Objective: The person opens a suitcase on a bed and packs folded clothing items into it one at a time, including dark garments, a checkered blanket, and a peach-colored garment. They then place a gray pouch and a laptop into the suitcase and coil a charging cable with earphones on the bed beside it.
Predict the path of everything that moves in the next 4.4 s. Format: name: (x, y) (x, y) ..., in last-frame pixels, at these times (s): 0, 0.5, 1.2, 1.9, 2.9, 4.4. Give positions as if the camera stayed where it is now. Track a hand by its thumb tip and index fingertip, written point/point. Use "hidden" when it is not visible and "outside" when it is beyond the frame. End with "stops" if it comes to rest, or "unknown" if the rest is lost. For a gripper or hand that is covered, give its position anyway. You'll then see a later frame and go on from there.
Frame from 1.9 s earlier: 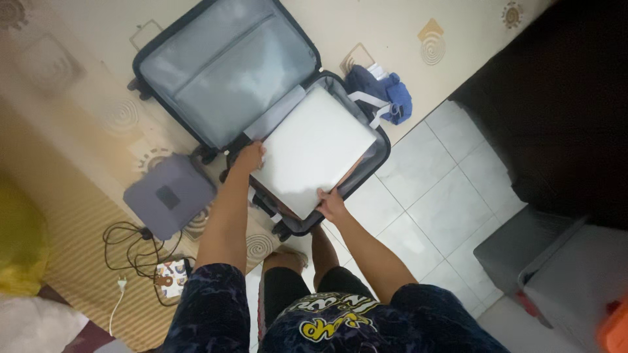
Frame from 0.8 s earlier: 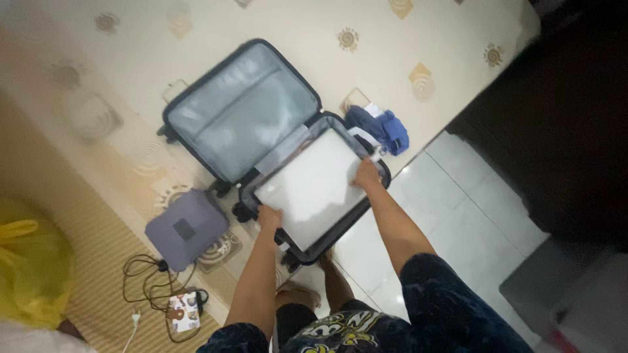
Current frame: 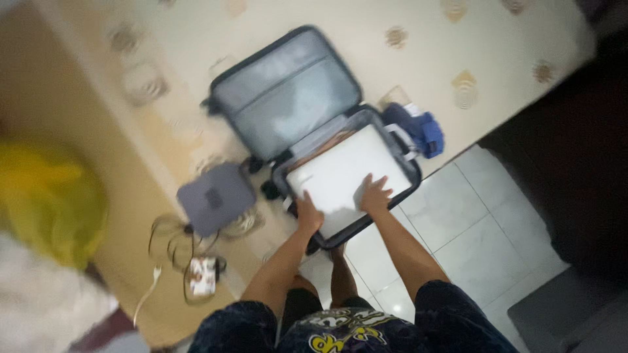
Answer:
gray pouch: (216, 198) (210, 196) (219, 190) (342, 188) (335, 184) (335, 184)
small white patterned pouch: (202, 277) (202, 277) (202, 277) (202, 277) (193, 270) (314, 159)
black charging cable with adapter: (182, 249) (182, 249) (182, 249) (182, 249) (182, 249) (222, 237)
left hand: (327, 206)/(302, 181) (239, 206)/(215, 202) (237, 226)/(219, 217) (310, 203)/(306, 192) (203, 273)/(191, 269) (246, 244)/(249, 243)
right hand: (361, 204)/(371, 168) (246, 200)/(252, 182) (242, 174)/(247, 167) (369, 184)/(388, 175) (201, 261)/(208, 242) (325, 136)/(337, 138)

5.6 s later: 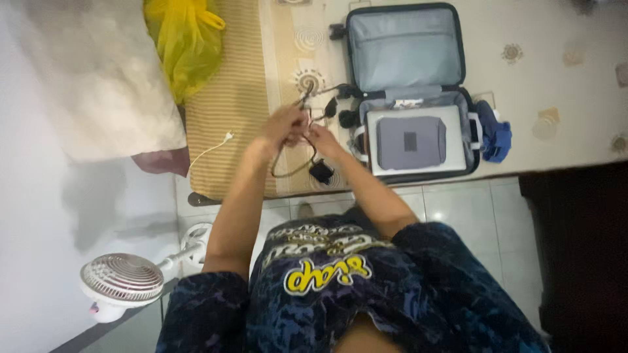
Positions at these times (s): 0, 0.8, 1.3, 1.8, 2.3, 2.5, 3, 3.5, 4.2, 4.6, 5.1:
black charging cable with adapter: (310, 132) (327, 118) (302, 113) (282, 131) (255, 135) (257, 152) (241, 134) (303, 114) (306, 150) (316, 138) (316, 133)
left hand: (303, 112)/(295, 124) (281, 83)/(287, 91) (227, 103)/(232, 107) (214, 96)/(223, 100) (249, 95)/(257, 102) (216, 81)/(233, 91) (35, 110)/(51, 88) (262, 103)/(262, 84) (265, 67)/(286, 83) (280, 96)/(304, 102) (274, 69)/(292, 92)
right hand: (300, 127)/(300, 124) (337, 98)/(338, 106) (333, 80)/(337, 73) (326, 104)/(339, 82) (281, 131)/(266, 113) (274, 151)/(265, 144) (335, 106)/(337, 109) (362, 39)/(353, 51) (317, 125)/(313, 118) (335, 114)/(335, 111) (345, 101)/(342, 90)

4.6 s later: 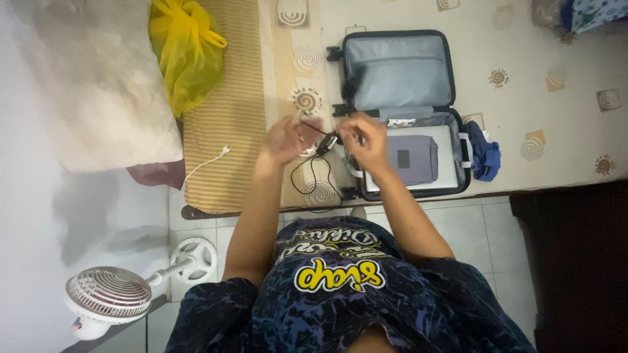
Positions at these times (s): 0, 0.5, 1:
left hand: (288, 112)/(311, 119) (289, 87)/(304, 108) (307, 69)/(298, 94)
right hand: (343, 130)/(343, 127) (351, 119)/(349, 109) (343, 107)/(334, 86)

